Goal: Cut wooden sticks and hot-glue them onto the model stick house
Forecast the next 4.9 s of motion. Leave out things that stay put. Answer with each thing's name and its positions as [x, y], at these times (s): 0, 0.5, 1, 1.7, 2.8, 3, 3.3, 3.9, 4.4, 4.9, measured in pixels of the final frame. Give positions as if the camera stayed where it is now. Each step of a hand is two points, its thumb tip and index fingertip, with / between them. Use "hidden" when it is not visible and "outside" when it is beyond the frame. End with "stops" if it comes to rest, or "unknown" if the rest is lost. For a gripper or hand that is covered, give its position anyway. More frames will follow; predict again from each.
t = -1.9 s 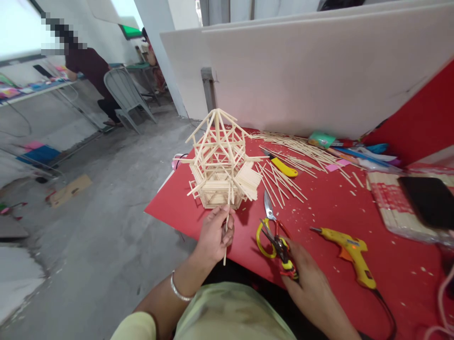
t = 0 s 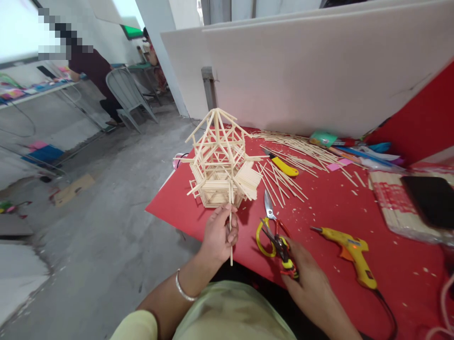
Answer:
yellow and black snips: [284, 253] [270, 221] [269, 218] [270, 219] [269, 204] stops
right hand: [287, 268]/[283, 240] [265, 236]/[258, 216] [263, 237]/[256, 224] [263, 237]/[255, 224] [277, 215]/[281, 195] [278, 212]/[279, 192] stops

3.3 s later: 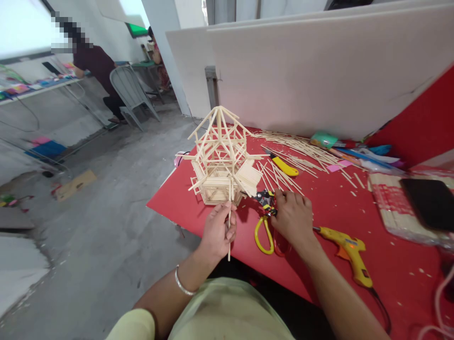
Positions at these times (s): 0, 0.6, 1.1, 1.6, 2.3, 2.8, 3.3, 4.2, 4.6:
yellow and black snips: [267, 199] [267, 200] [267, 200] [267, 200] [267, 201] [267, 201] [267, 201] [298, 253] [292, 253]
long wooden stick: [230, 220] [230, 220] [230, 220] [230, 220] [230, 220] [230, 220] [230, 221] [269, 228] [274, 234]
left hand: [232, 203]/[234, 208] [233, 202]/[233, 208] [233, 202]/[234, 208] [233, 202]/[234, 208] [232, 201]/[234, 209] [232, 201]/[234, 208] [233, 201]/[234, 207] [272, 235]/[274, 244] [278, 244]/[281, 249]
right hand: [276, 210]/[278, 190] [275, 210]/[277, 190] [275, 210]/[277, 190] [274, 210]/[277, 191] [274, 211]/[277, 191] [274, 211]/[277, 191] [274, 211]/[277, 191] [303, 269]/[300, 236] [298, 271]/[293, 242]

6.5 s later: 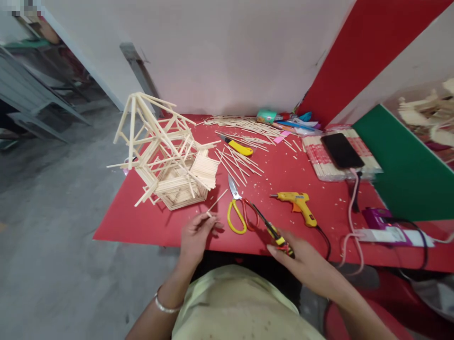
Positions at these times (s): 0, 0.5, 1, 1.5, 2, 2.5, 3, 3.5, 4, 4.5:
yellow and black snips: [278, 239] [276, 220] [283, 225] stops
short wooden stick piece: [211, 216] [193, 214] [184, 197] [189, 192] [190, 191] [190, 191] [190, 191] [184, 209] [217, 217] [218, 211]
left hand: [216, 218]/[217, 215] [195, 212]/[196, 213] [185, 193]/[189, 203] [188, 187]/[192, 196] [189, 186]/[192, 197] [190, 186]/[192, 196] [189, 186]/[193, 197] [187, 209]/[190, 217] [216, 221]/[213, 229] [219, 217]/[215, 221]
right hand: [272, 246]/[270, 233] [266, 224]/[279, 209] [217, 218]/[214, 210] [217, 219]/[212, 213] [217, 222]/[213, 217] [218, 222]/[213, 217] [218, 222]/[213, 217] [220, 223]/[214, 221] [231, 225]/[227, 218] [233, 222]/[232, 215]

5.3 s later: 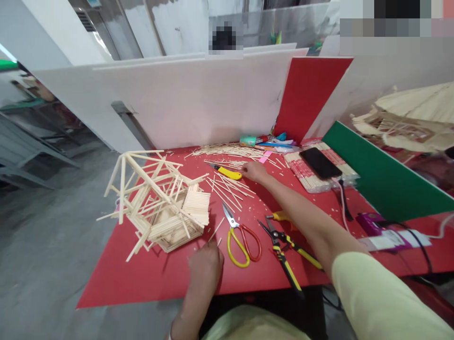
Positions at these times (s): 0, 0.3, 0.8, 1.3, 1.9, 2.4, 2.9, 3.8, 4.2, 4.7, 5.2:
short wooden stick piece: [219, 243] [217, 241] [217, 245] [228, 244] [240, 258] [231, 252] [246, 250] [215, 258] [215, 262] stops
clear plastic ruler: hidden hidden [259, 163] [259, 186] [285, 267] [237, 220] [223, 232] [201, 237] stops
left hand: [214, 248]/[213, 250] [214, 248]/[215, 247] [221, 249]/[221, 252] [233, 249]/[233, 248] [242, 262]/[246, 264] [231, 257]/[237, 255] [223, 273]/[229, 261] [210, 261]/[212, 258] stops
right hand: [241, 173]/[244, 169] [238, 169]/[241, 166] [263, 185]/[263, 184] [271, 224]/[264, 215] [297, 236]/[296, 237] [233, 256]/[233, 247] [250, 252]/[242, 241] [218, 257]/[214, 256] [219, 260]/[216, 255] stops

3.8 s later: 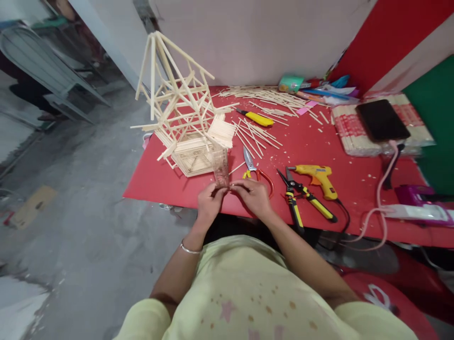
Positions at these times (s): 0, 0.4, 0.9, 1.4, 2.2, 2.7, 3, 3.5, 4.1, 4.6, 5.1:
clear plastic ruler: [221, 167] [220, 184] [217, 192] [217, 192] [219, 191] [218, 191] [219, 191] [230, 195] [228, 190] [224, 195] [227, 195]
right hand: [234, 186]/[230, 185] [234, 188]/[231, 185] [232, 189]/[231, 186] [233, 191]/[229, 187] [233, 191]/[229, 188] [233, 191]/[229, 187] [233, 191]/[229, 188] [236, 191]/[231, 190] [237, 191]/[233, 189] [234, 195]/[232, 193] [234, 195]/[233, 193]

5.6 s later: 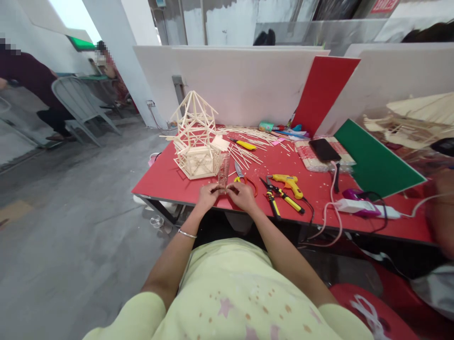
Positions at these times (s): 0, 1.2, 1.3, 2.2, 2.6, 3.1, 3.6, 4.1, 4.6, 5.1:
long wooden stick: [229, 175] [229, 175] [229, 175] [215, 180] [213, 182] [221, 180] [220, 180] [212, 159] [217, 151] [217, 156]
short wooden stick piece: [226, 189] [236, 184] [236, 184] [235, 183] hidden hidden hidden hidden hidden hidden
clear plastic ruler: [223, 174] [225, 189] [227, 190] [228, 184] [228, 184] [228, 184] [228, 184] [228, 184] [228, 184] hidden
left hand: [224, 190]/[225, 188] [222, 191]/[221, 191] [221, 191]/[221, 192] [209, 194]/[209, 192] [217, 190]/[214, 195] [226, 190]/[222, 193] [219, 190]/[216, 193] [215, 185]/[212, 191] [218, 182]/[219, 187] [218, 183]/[218, 189]
right hand: [228, 190]/[226, 189] [235, 184]/[230, 179] [233, 186]/[228, 181] [235, 187]/[230, 181] [226, 198]/[226, 194] [225, 201]/[232, 186] [234, 181]/[233, 176] [253, 185]/[250, 179] [295, 182]/[299, 184] [272, 206]/[285, 190]

